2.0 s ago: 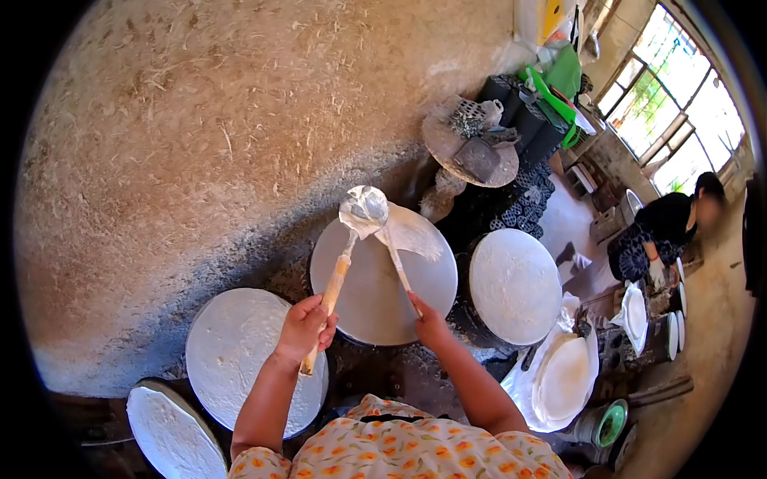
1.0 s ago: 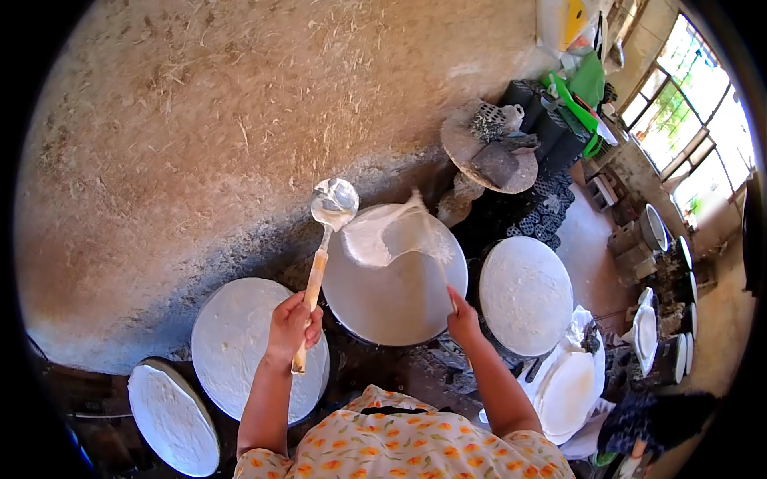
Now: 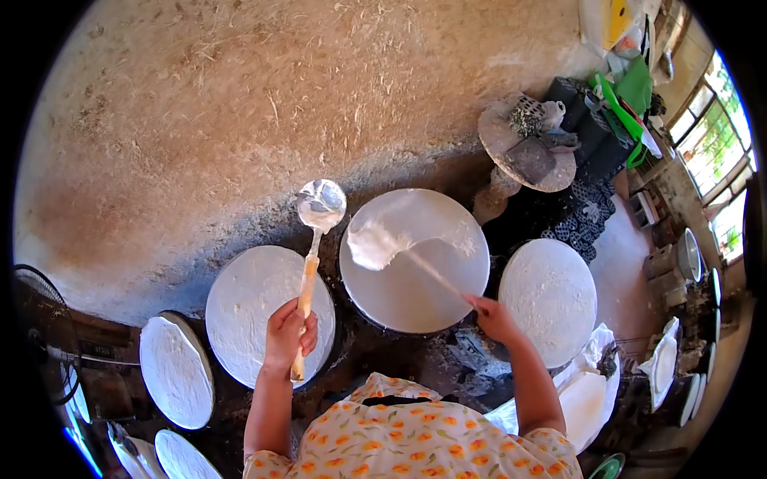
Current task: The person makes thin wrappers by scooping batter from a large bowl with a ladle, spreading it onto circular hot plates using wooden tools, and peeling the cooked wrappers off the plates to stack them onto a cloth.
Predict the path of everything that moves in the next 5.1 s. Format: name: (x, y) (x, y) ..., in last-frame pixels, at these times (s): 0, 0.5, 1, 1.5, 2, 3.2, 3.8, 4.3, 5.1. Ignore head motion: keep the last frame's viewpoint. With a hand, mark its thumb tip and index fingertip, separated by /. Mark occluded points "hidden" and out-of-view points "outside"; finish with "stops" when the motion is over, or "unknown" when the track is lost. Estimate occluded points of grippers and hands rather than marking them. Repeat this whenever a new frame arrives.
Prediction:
metal ladle with wooden handle: (312, 262) (318, 282) (322, 307) (334, 326) (296, 344) (318, 337) (327, 332) (322, 336) (349, 336)
long flat wooden spreader: (431, 271) (435, 263) (426, 279) (423, 306) (394, 330) (444, 351) (480, 297) (485, 275) (436, 288)
left hand: (302, 311)/(311, 316) (311, 332)/(323, 329) (318, 354)/(329, 352) (320, 378)/(338, 367) (286, 387)/(301, 378) (303, 380)/(311, 390) (314, 381)/(323, 381) (309, 382)/(322, 372) (332, 380)/(346, 372)
right hand: (477, 319)/(460, 299) (483, 313)/(462, 294) (480, 316)/(460, 297) (485, 341)/(466, 325) (430, 391)/(422, 371) (457, 415)/(454, 397) (484, 358)/(483, 340) (494, 340)/(492, 315) (466, 353)/(461, 327)

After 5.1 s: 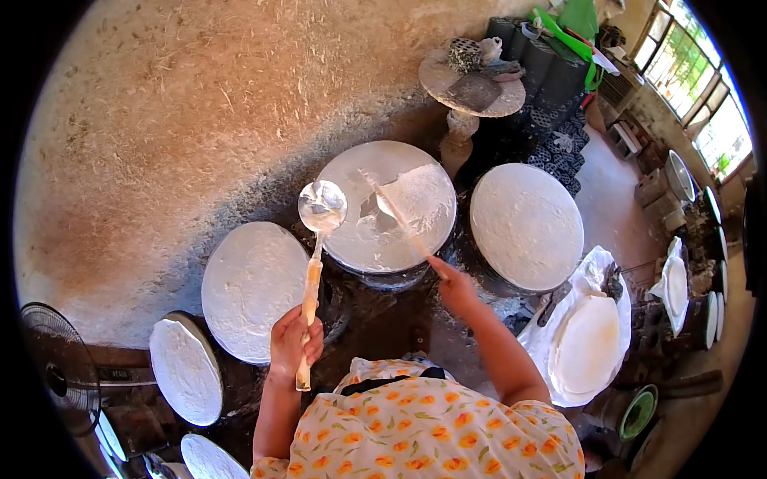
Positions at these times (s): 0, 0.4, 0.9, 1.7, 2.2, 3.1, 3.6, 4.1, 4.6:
metal ladle with wooden handle: (314, 268) (310, 272) (305, 277) (312, 261) (312, 286) (285, 293) (248, 289) (152, 390) outside
long flat wooden spreader: (401, 223) (401, 232) (431, 241) (418, 262) (386, 267) (408, 222) (414, 259) (358, 269) (265, 302)
left hand: (304, 316)/(318, 307) (302, 320)/(315, 311) (299, 323)/(309, 324) (314, 296)/(318, 301) (306, 323)/(312, 325) (278, 336)/(294, 326) (245, 337)/(258, 323) (177, 432)/(176, 411) outside
right hand: (448, 284)/(436, 256) (441, 283)/(428, 257) (452, 292)/(439, 266) (458, 309)/(440, 284) (425, 336)/(411, 306) (439, 282)/(427, 253) (447, 304)/(435, 276) (425, 318)/(405, 296) (342, 335)/(315, 317)

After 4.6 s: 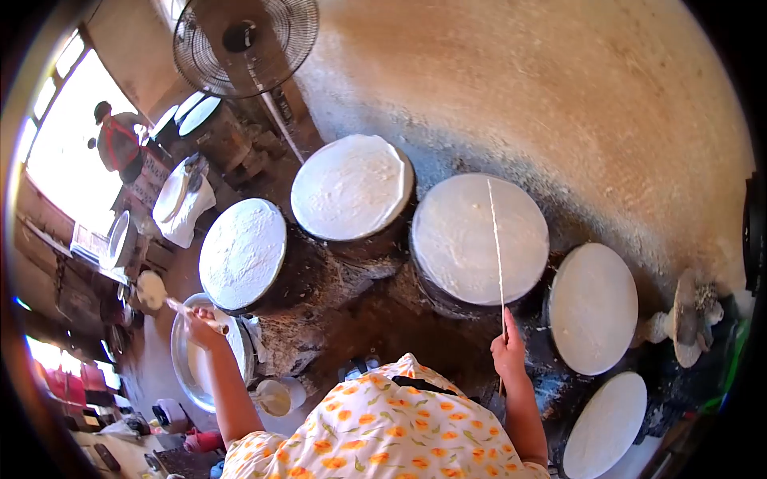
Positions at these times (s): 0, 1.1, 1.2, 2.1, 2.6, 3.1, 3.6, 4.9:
metal ladle with wooden handle: (180, 308) (234, 351) stops
long flat wooden spreader: (499, 257) (251, 269) (247, 268) (254, 261) (251, 274) (287, 243) (302, 234) (456, 290)
thin round white wrapper: (350, 187) (350, 187) (350, 187) (350, 187) (350, 187) (350, 187) (350, 187) (315, 167)
left hand: (190, 307)/(194, 307) (260, 372)/(263, 370) (263, 375)/(266, 373) (277, 376)/(279, 374) (276, 383)/(280, 380) (274, 377)/(278, 373) (281, 355)/(284, 352) (316, 203)/(317, 204)
right hand: (502, 339)/(508, 309) (305, 289)/(281, 280) (304, 286)/(278, 279) (309, 279)/(285, 273) (309, 288)/(285, 284) (337, 267)/(313, 259) (349, 286)/(339, 272) (451, 351)/(455, 323)

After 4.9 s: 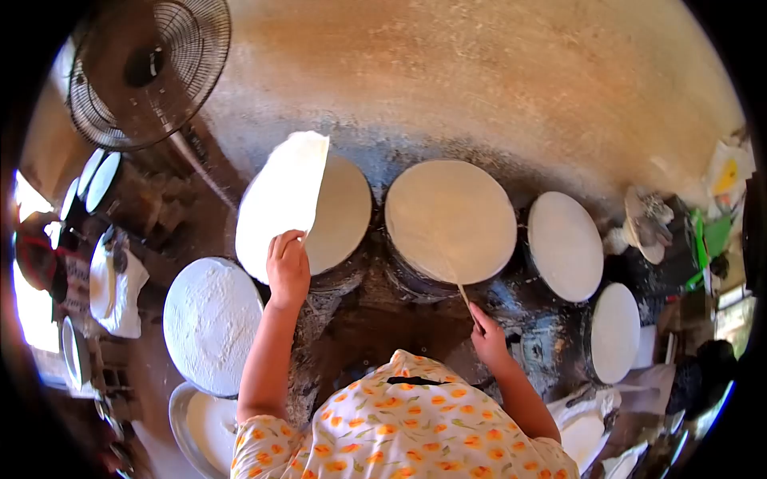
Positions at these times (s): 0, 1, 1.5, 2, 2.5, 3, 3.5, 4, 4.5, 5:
metal ladle with wooden handle: (251, 430) (251, 430) (251, 430) (251, 430) (251, 430) (251, 430) (248, 431) (259, 456) (226, 441) (180, 475)
long flat wooden spreader: (458, 278) (571, 373) outside outside (572, 400) (346, 366) (236, 349) (234, 334) (251, 341) (235, 359)
thin round white wrapper: (282, 204) (528, 405) (611, 453) (573, 454) (579, 439) stops
left hand: (300, 246)/(301, 246) (522, 391)/(525, 390) (609, 440)/(609, 440) (555, 437)/(555, 437) (433, 421)/(429, 415) (313, 463)/(317, 460) (254, 427)/(266, 421) (264, 456)/(265, 460) (222, 439)/(224, 441) outside
right hand: (476, 332)/(471, 307) (540, 433)/(555, 417) outside outside (543, 454)/(553, 441) (426, 412)/(405, 404) (305, 385)/(276, 374) (303, 362)/(276, 355) (326, 386)/(294, 370) (318, 391)/(287, 384)

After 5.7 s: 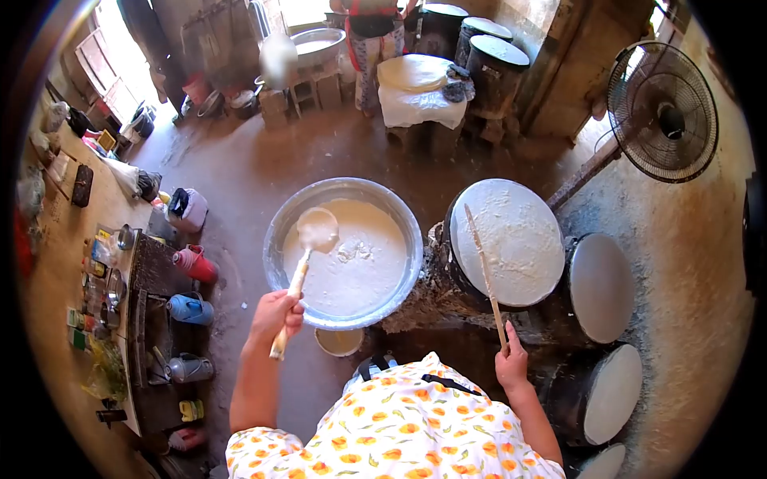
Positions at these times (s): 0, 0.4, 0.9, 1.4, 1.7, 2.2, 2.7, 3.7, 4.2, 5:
metal ladle with wooden handle: (300, 273) (321, 265) (521, 231) (635, 305) (619, 305) (656, 269) (651, 257) (615, 246) (613, 226) (601, 232)
long flat wooden spreader: (485, 271) (468, 264) (548, 270) (627, 335) (617, 349) (621, 345) (616, 332) (610, 281) (615, 280) (607, 286)
left hand: (299, 295)/(304, 296) (318, 282)/(321, 285) (508, 269)/(504, 275) (621, 323)/(619, 326) (607, 314)/(608, 309) (635, 270)/(648, 263) (643, 261)/(642, 261) (604, 259)/(604, 267) (603, 239)/(606, 246) (593, 250)/(594, 253)
right hand: (504, 349)/(510, 321) (494, 347)/(496, 319) (541, 364)/(550, 342) (587, 395)/(608, 378) (582, 400)/(598, 384) (582, 398)/(601, 383) (584, 379)/(601, 363) (598, 321)/(603, 303) (599, 330)/(606, 311) (605, 343)/(609, 324)

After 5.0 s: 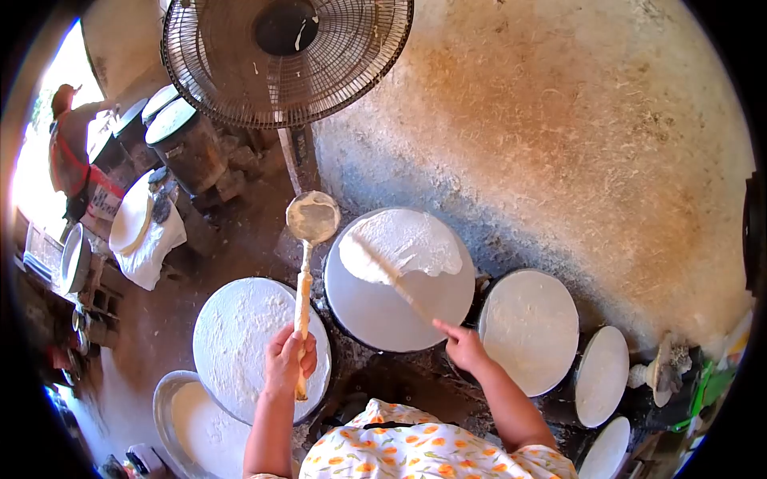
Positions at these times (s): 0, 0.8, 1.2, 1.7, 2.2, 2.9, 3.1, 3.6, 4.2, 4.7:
metal ladle with wooden handle: (304, 281) (305, 296) (306, 308) (317, 323) (337, 353) (313, 367) (287, 375) (292, 375) (342, 359) (362, 363)
long flat wooden spreader: (397, 284) (388, 305) (390, 309) (412, 315) (442, 303) (386, 347) (421, 356) (421, 354) (437, 357) (460, 334)
left hand: (299, 332)/(309, 324) (301, 346)/(315, 337) (308, 360)/(320, 350) (320, 374)/(332, 362) (340, 400)/(350, 388) (303, 413)/(318, 402) (279, 417)/(293, 410) (281, 416)/(296, 411) (324, 407)/(338, 399) (342, 403)/(353, 400)
right hand: (451, 341)/(437, 318) (459, 340)/(440, 325) (462, 333)/(440, 320) (481, 333)/(458, 324) (484, 340)/(470, 325) (422, 406)/(414, 388) (440, 424)/(433, 408) (439, 425)/(433, 406) (455, 423)/(449, 405) (465, 395)/(464, 377)

